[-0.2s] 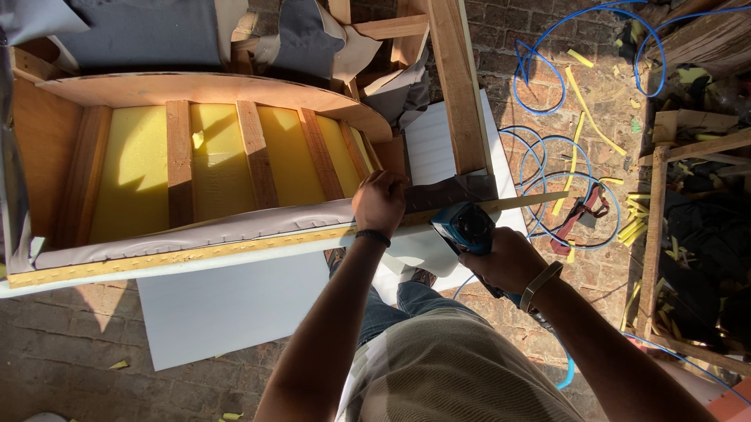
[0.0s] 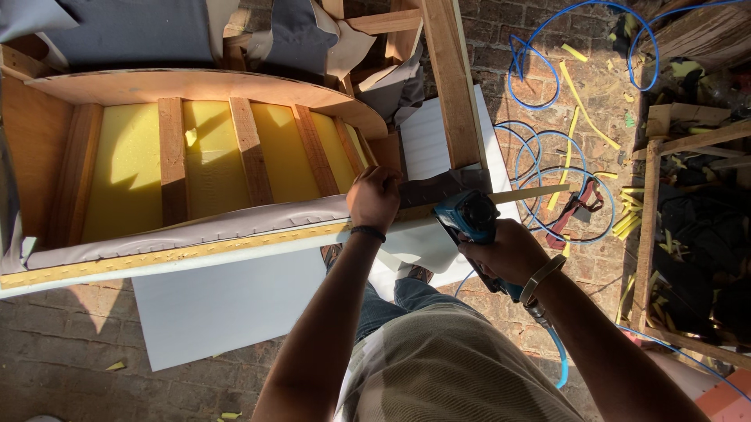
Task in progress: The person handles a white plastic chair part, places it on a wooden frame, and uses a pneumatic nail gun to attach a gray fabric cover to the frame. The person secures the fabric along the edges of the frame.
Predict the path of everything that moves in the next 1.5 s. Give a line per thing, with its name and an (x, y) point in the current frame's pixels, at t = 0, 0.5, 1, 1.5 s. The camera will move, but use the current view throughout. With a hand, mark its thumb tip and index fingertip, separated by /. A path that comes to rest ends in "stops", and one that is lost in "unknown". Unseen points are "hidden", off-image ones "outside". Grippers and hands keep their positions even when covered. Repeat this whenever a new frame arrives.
blue and black pneumatic nail gun: (469, 222) (522, 218) (516, 221) (550, 229)
right hand: (464, 251)/(477, 259) (509, 246)/(525, 261) (504, 245)/(519, 259) (530, 254)/(540, 262)

